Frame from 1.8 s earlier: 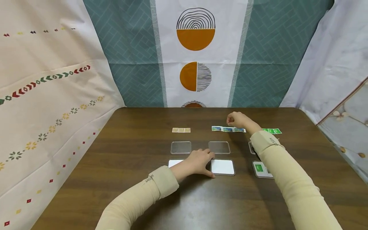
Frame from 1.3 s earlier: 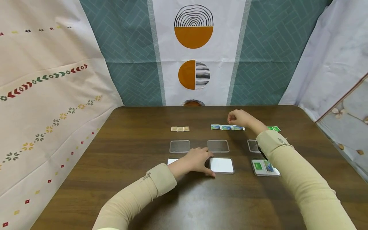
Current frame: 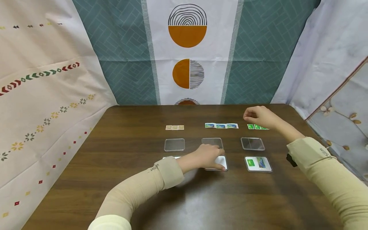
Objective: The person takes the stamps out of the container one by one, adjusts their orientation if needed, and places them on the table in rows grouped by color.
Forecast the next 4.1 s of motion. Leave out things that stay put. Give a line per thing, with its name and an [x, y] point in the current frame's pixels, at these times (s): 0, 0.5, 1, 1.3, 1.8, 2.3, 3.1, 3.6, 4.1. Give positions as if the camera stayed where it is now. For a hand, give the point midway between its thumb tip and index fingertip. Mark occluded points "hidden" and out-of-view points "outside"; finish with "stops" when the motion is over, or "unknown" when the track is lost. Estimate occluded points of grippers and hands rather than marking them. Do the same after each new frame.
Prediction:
left hand: [223, 164] [234, 160] [249, 159] [252, 161] [248, 167] [248, 168] [248, 167] [249, 164] [250, 164]
right hand: [243, 120] [254, 131] [262, 143] [259, 149] [258, 159] [255, 162] [265, 166] stops

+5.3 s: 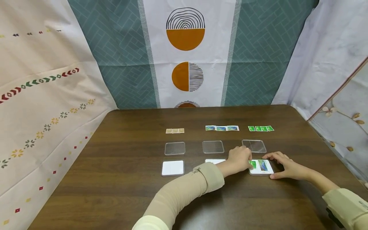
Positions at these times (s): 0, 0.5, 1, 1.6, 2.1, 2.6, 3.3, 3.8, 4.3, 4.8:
small green postage stamp: [253, 164] [253, 160] [250, 151] [249, 130] [247, 126] [247, 128] stops
left hand: [251, 167] [250, 162] [248, 153] [246, 132] [244, 125] [244, 127] [244, 127] [243, 129] [246, 134] [250, 143]

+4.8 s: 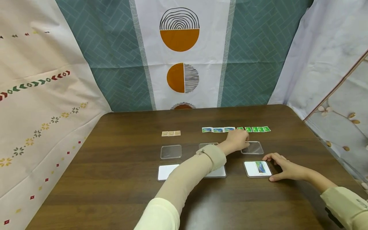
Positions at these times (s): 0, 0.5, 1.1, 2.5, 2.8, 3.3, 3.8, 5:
blue landscape postage stamp: [260, 167] [260, 167] [260, 167] [260, 168] [260, 168] [256, 167] [250, 168] [215, 141]
left hand: [247, 144] [256, 158] [260, 171] [261, 169] [258, 167] [255, 161] [250, 165] [212, 140]

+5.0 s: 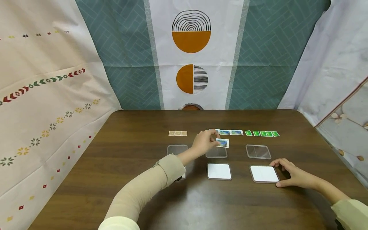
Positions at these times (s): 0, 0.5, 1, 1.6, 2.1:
blue landscape postage stamp: [222, 143] [206, 133] [202, 129] stops
left hand: [219, 142] [203, 131] [199, 127] stops

